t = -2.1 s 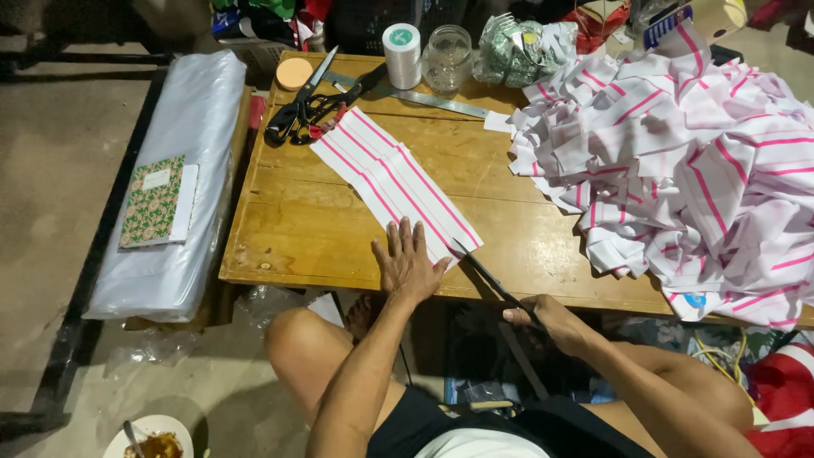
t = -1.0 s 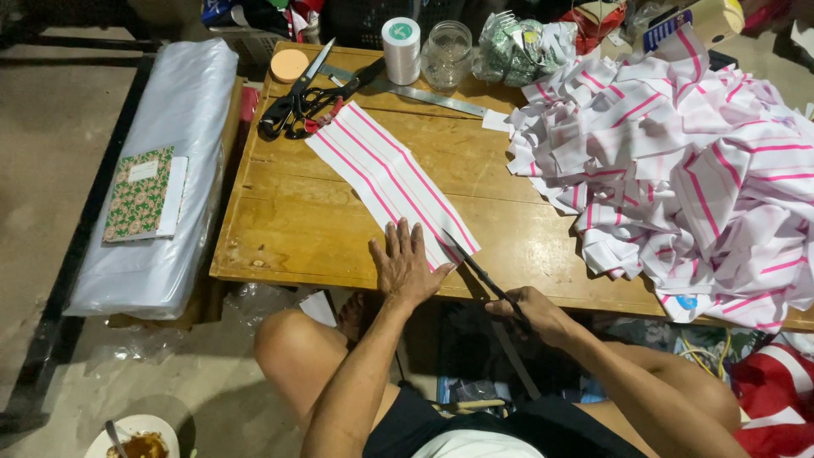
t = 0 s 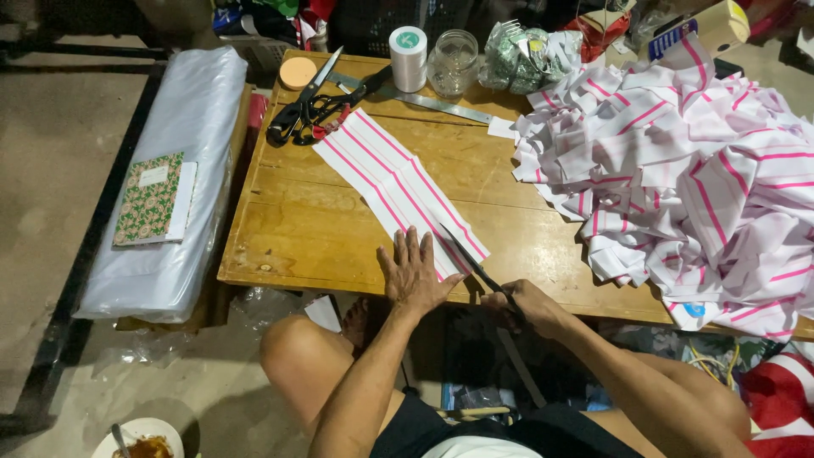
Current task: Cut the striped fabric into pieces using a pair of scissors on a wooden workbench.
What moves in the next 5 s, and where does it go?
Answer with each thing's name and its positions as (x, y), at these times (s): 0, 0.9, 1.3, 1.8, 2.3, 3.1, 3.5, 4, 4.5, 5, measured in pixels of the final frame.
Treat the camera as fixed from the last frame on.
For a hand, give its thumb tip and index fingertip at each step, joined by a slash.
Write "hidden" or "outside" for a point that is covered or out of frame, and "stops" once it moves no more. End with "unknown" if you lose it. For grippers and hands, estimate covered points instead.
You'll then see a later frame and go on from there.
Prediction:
large black scissors: (487, 279) (476, 264) (469, 258) (460, 247) (453, 237) (491, 283) (488, 272) (488, 270) (482, 267) (474, 259)
white fabric piece with pink stripes: (401, 192) (400, 191) (399, 192) (397, 191) (399, 193) (419, 225) stops
left hand: (462, 277)/(428, 235) (462, 279)/(432, 237) (458, 281)/(434, 238) (442, 288)/(434, 240) (449, 287)/(435, 242) (436, 252)/(409, 223) (441, 256)/(403, 221) (445, 259)/(405, 221) stops
right hand: (476, 298)/(495, 312) (466, 279)/(482, 293) (458, 276)/(474, 288) (448, 260)/(463, 275) (446, 252)/(461, 268) (489, 304)/(509, 317) (480, 293)/(500, 306) (485, 292)/(503, 305) (479, 289)/(500, 301) (467, 275)/(491, 294)

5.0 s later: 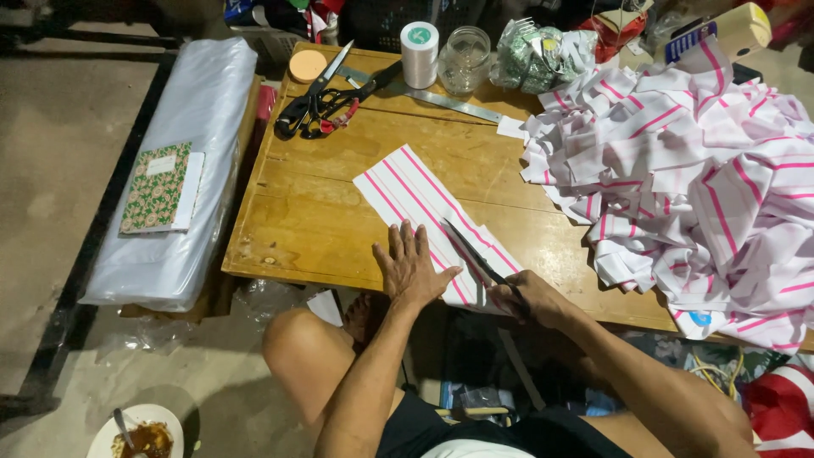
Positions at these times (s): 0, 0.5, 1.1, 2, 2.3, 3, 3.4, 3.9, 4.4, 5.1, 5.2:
large black scissors: (488, 270) (486, 262) (472, 246) (460, 233) (460, 233) (447, 214) (441, 206) (434, 200) (430, 194) (453, 221) (458, 248)
white fabric piece with pink stripes: (438, 229) (439, 228) (438, 230) (435, 230) (436, 231) (436, 231) (435, 230) (434, 230) (434, 230) (426, 239) (423, 240)
left hand: (460, 270)/(421, 229) (462, 270)/(423, 229) (462, 272)/(425, 231) (445, 281)/(426, 230) (451, 278)/(427, 231) (458, 276)/(427, 233) (457, 274)/(426, 234) (460, 271)/(427, 246) (460, 274)/(427, 247) (441, 271)/(427, 239) (443, 263)/(425, 237)
right hand: (482, 286)/(505, 306) (481, 280)/(498, 291) (470, 266)/(483, 279) (455, 248)/(471, 260) (459, 251)/(474, 261) (442, 231)/(456, 245) (437, 221)/(452, 234) (430, 213)/(445, 228) (426, 207)/(442, 223) (458, 250)/(466, 257) (473, 281)/(472, 280)

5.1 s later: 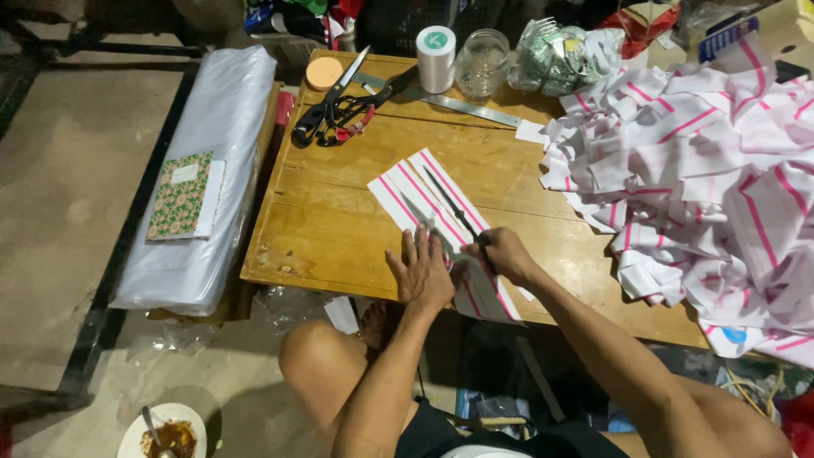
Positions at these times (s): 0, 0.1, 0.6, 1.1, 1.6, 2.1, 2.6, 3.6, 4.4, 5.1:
large black scissors: (463, 220) (468, 248) (447, 271) (424, 255) (452, 248) (542, 251) (544, 252) (570, 372) (558, 358) (551, 351)
white fabric piece with pink stripes: (436, 238) (433, 239) (411, 233) (402, 236) (428, 248) (443, 256) (432, 237) (429, 216) (435, 211) (435, 210)
left hand: (449, 271)/(436, 238) (451, 262)/(434, 236) (435, 241)/(425, 220) (520, 259)/(519, 249) (431, 175)/(425, 171) (453, 245)/(416, 211) (454, 231)/(429, 203) (484, 309)/(452, 271) (493, 309)/(458, 270) (495, 310)/(459, 269)
right hand: (467, 250)/(476, 257) (482, 281)/(482, 280) (452, 286)/(462, 285) (438, 290)/(447, 282) (466, 277)/(470, 271) (545, 287)/(551, 281) (537, 291)/(551, 291) (572, 404)/(613, 420) (558, 382)/(581, 397) (556, 373)/(568, 386)

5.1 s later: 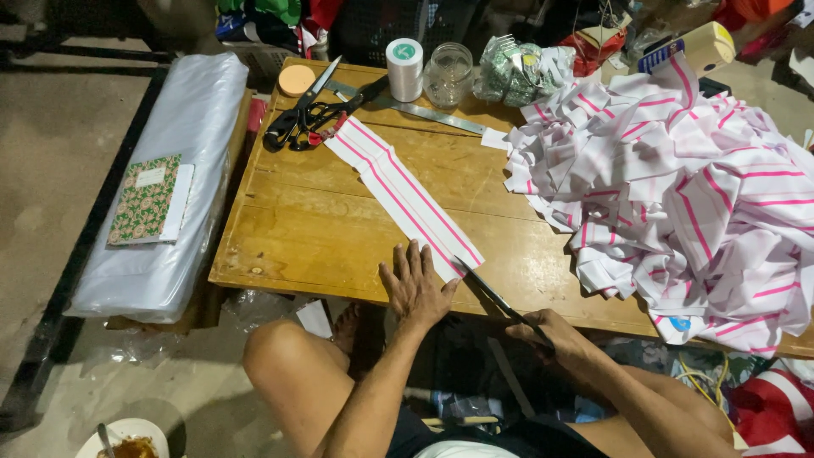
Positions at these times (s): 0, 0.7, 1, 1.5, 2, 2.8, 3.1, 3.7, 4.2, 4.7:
large black scissors: (506, 309) (500, 300) (496, 296) (486, 288) (483, 285) (469, 265) (465, 258) (455, 246) (466, 260) (509, 312)
white fabric piece with pink stripes: (404, 197) (408, 196) (409, 197) (410, 196) (413, 197) (411, 200) (411, 200) (407, 200) (406, 204) (425, 232)
left hand: (458, 280)/(424, 244) (467, 287)/(431, 248) (468, 287)/(432, 249) (469, 289)/(432, 249) (472, 291)/(438, 250) (467, 295)/(440, 253) (461, 295)/(442, 256) (459, 298)/(443, 258) (470, 315)/(460, 275) (453, 273)/(416, 237)
right hand: (510, 328)/(521, 340) (494, 322)/(513, 334) (493, 319)/(512, 332) (486, 308)/(503, 324) (479, 303)/(496, 315) (467, 285)/(480, 297) (459, 275)/(476, 289) (448, 263)/(463, 276) (464, 284)/(482, 296) (509, 334)/(530, 346)

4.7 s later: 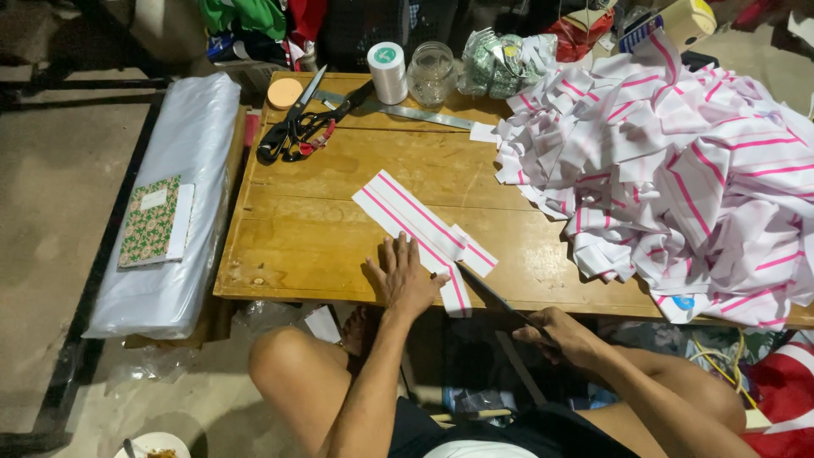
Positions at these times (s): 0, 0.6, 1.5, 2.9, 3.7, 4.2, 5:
large black scissors: (511, 310) (493, 295) (481, 287) (456, 257) (459, 253) (445, 245) (443, 248)
left hand: (452, 276)/(414, 243) (452, 283)/(413, 243) (455, 286)/(413, 244) (451, 287)/(416, 243) (414, 228)/(380, 202) stops
right hand: (512, 333)/(535, 343) (492, 320)/(512, 329) (484, 311)/(502, 318) (454, 275)/(471, 286) (459, 273)/(474, 281) (436, 263)/(457, 272) (433, 263)/(453, 273)

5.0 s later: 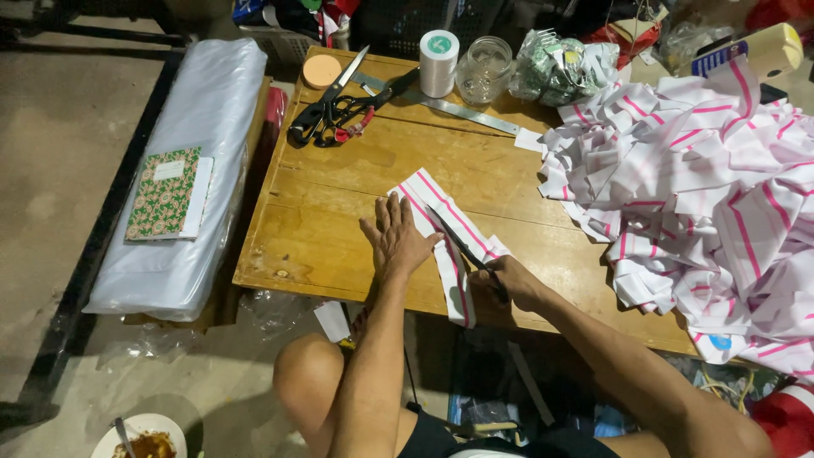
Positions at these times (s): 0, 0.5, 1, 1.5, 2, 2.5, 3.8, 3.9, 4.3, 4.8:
large black scissors: (471, 257) (462, 245) (454, 237) (449, 230) (444, 221) (453, 221) (568, 272) (590, 304) stops
white fabric piece with pink stripes: (446, 239) (445, 237) (446, 242) (444, 243) (444, 245) (446, 246) (479, 268) (496, 271) (491, 244) (516, 228)
left hand: (440, 235)/(406, 201) (442, 235)/(407, 200) (441, 237)/(407, 201) (440, 238)/(407, 200) (437, 240)/(405, 201) (438, 238)/(409, 202) (480, 237)/(476, 238) (503, 239)/(502, 240) (472, 209)/(468, 214) (506, 226)/(507, 216)
right hand: (458, 272)/(476, 283) (464, 266)/(475, 274) (456, 254)/(470, 267) (446, 248)/(461, 261) (438, 239)/(456, 253) (443, 243)/(463, 253) (547, 295)/(554, 282) (522, 303)/(533, 260) (504, 244)/(496, 232) (521, 226)/(517, 204)

